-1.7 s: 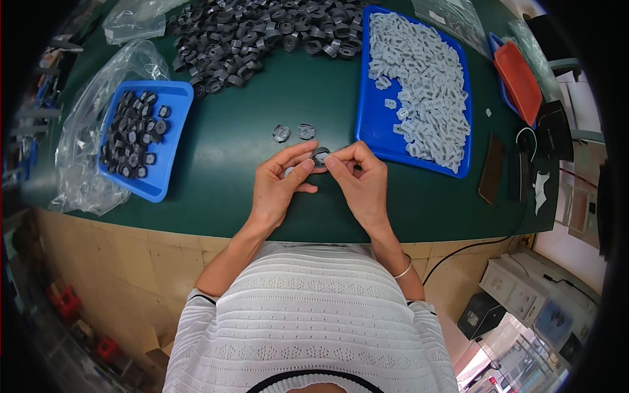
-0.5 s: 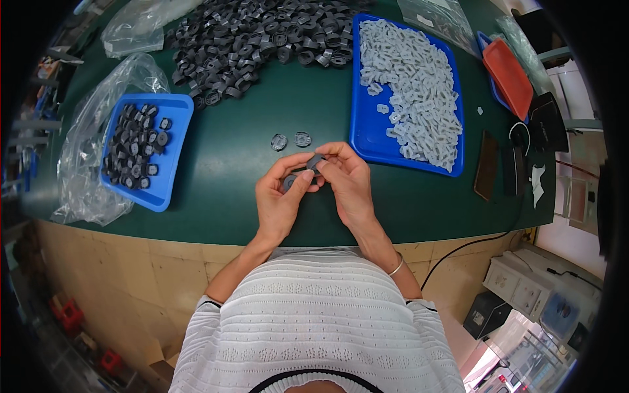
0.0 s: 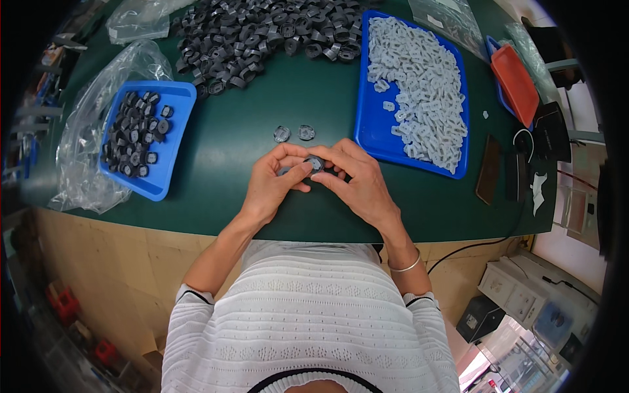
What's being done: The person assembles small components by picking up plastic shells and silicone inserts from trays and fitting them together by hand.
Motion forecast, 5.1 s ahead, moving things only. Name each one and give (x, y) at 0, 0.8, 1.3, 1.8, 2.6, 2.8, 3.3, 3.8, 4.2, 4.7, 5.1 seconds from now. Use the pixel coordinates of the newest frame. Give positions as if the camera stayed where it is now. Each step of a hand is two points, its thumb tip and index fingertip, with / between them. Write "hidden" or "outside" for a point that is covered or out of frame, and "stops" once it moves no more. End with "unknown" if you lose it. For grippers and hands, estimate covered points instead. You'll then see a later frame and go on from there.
dark plastic shell with insert: (283, 172) (292, 175) (288, 175) (281, 175) (269, 174) (261, 139) (288, 140) (294, 157) (300, 170) (307, 187) (295, 194)
dark plastic shell: (314, 164) (314, 179) (316, 177) (314, 172) (277, 167) (281, 157) (291, 137) (297, 154) (302, 168) (308, 185) (296, 191)
dark plastic shell: (307, 132) (307, 132) (307, 132) (307, 132) (307, 132) (307, 132) (313, 136) (298, 148) (316, 167) stops
light gray silicone insert: (388, 106) (388, 106) (388, 106) (388, 106) (388, 106) (390, 106) (334, 151) (314, 188) (322, 166) (321, 160) (316, 166)
left hand: (305, 162)/(307, 153) (316, 180)/(314, 172) (312, 174)/(315, 171) (307, 167)/(311, 175) (271, 148)/(284, 158) (287, 136)/(286, 129) (313, 148)/(305, 131) (310, 152)/(303, 148) (315, 150)/(329, 150) (311, 156)/(309, 155) (303, 153)/(310, 151)
right hand: (319, 177)/(314, 154) (314, 194)/(315, 175) (313, 189)/(316, 172) (314, 178)/(315, 180) (359, 145)/(358, 135) (395, 109)/(396, 99) (339, 159)/(338, 148) (318, 191)/(315, 179) (328, 168)/(325, 157) stops

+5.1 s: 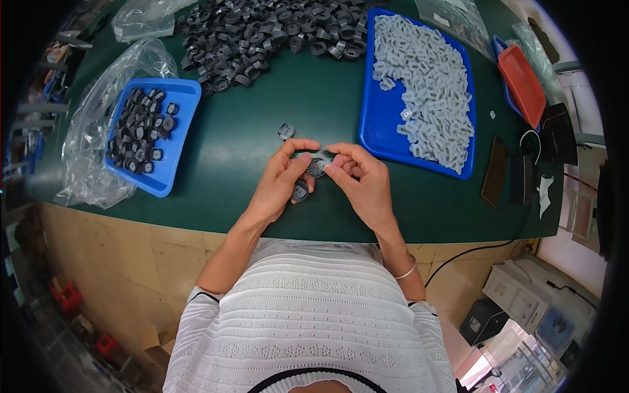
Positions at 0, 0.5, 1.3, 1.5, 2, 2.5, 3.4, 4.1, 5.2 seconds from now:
dark plastic shell: (317, 166) (330, 161) (317, 158) (319, 159) (320, 153) (313, 156) (323, 177) (317, 177) (316, 157)
light gray silicone insert: (320, 165) (333, 161) (319, 158) (321, 159) hidden hidden hidden hidden hidden
left hand: (308, 152)/(315, 149) (176, 128)/(172, 115) (307, 162)/(314, 146) (309, 162)/(313, 147) (315, 167)/(314, 146) (307, 167)/(308, 148) (318, 173)/(321, 167) (308, 164)/(317, 159) (307, 153)/(311, 164)
right hand: (330, 166)/(332, 154) (337, 163)/(335, 152) (329, 162)/(332, 158) (327, 165)/(333, 161) (322, 158)/(327, 145) (316, 164)/(317, 146) (319, 188)/(314, 169) (315, 184)/(313, 165) (323, 159)/(325, 152)

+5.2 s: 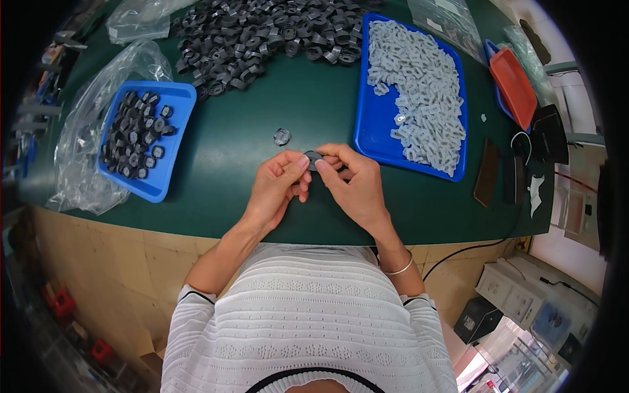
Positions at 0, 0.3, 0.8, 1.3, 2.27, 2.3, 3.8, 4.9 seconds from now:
dark plastic shell: (313, 160) (315, 164) (256, 145) (285, 157) (282, 165) stops
dark plastic shell: (282, 137) (282, 137) (282, 137) (305, 150) (308, 151) (308, 151) (310, 154) (308, 170)
light gray silicone insert: (400, 119) (400, 119) (400, 120) (330, 148) (310, 153) (310, 153) hidden hidden
left hand: (303, 157)/(307, 167) (312, 170)/(311, 171) (278, 144)/(265, 134) (310, 160)/(301, 145) (303, 161)/(301, 141) (303, 161)/(301, 141) (304, 165)/(303, 147) (308, 169)/(304, 163)
right hand: (319, 163)/(320, 156) (316, 168)/(321, 159) (411, 134)/(407, 124) (340, 152)/(340, 142) (317, 156)/(321, 156) (317, 155)/(321, 156) (310, 151)/(308, 145) (308, 183)/(307, 164)

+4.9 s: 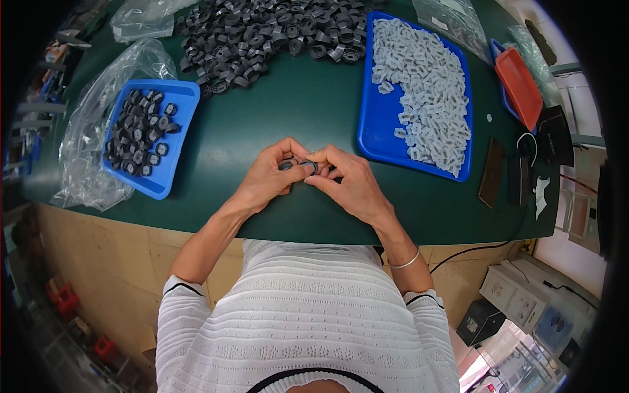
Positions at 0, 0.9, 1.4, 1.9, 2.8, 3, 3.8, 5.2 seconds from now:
dark plastic shell: hidden hidden hidden hidden (285, 147) (285, 152) (288, 163) (312, 155)
light gray silicone insert: (400, 133) (400, 133) (400, 133) (376, 139) (330, 153) (332, 157) (323, 163) (315, 156)
left hand: (311, 167)/(307, 161) (311, 151)/(310, 159) (309, 150)/(311, 164) (316, 84)/(311, 87) (293, 151)/(287, 133) (282, 156)/(283, 122) (287, 175)/(287, 150) (308, 162)/(307, 145)
right hand: (311, 181)/(310, 162) (323, 159)/(321, 162) (318, 164)/(324, 157) (403, 138)/(401, 128) (332, 157)/(331, 148) (334, 161)/(333, 151) (326, 169)/(322, 160) (316, 157)/(320, 159)

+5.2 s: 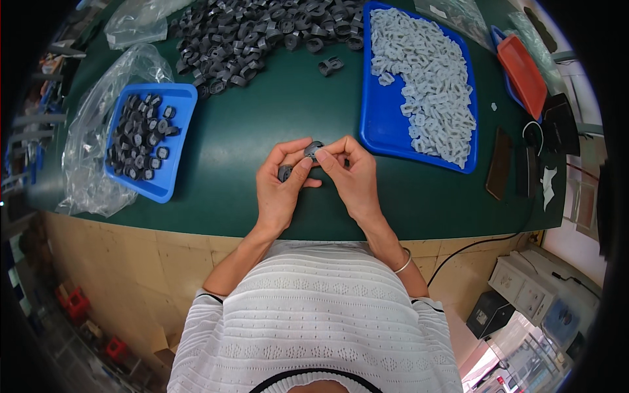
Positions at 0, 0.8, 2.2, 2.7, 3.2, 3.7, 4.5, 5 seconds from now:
dark plastic shell: (313, 151) (312, 151) (320, 174) (319, 154) hidden hidden hidden hidden
left hand: (309, 159)/(308, 141) (300, 151)/(301, 140) (315, 165)/(315, 167) (310, 150)/(317, 158) (250, 157)/(247, 151) (235, 97)/(239, 83) (327, 83)/(330, 67) (354, 134)/(367, 110)
right hand: (318, 154)/(322, 155) (317, 162)/(311, 141) (320, 182)/(318, 166) (323, 158)/(324, 158) (309, 169)/(309, 148) (403, 129)/(400, 123) (383, 90)/(381, 65) (443, 105)/(442, 90)

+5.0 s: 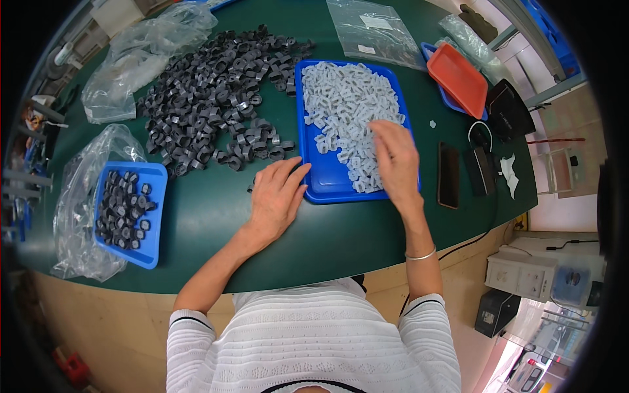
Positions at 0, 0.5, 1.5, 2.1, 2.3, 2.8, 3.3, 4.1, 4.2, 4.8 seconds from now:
dark plastic shell: hidden hidden (255, 193) (278, 211) (279, 212) (282, 216) (282, 215) (277, 215) stops
left hand: (301, 189)/(307, 167) (282, 160)/(291, 139) (252, 198)/(250, 191) (273, 215)/(279, 200) (272, 217)/(279, 199) (286, 222)/(285, 209) (275, 220)/(280, 205) (274, 220)/(276, 203) (275, 224)/(276, 205) (269, 223)/(272, 209)
right hand: (375, 142)/(371, 130) (336, 147)/(329, 138) (284, 215)/(287, 203) (292, 224)/(286, 209) (296, 222)/(289, 206) (295, 223)/(297, 213) (295, 216)/(298, 213) (282, 221)/(287, 223) stops

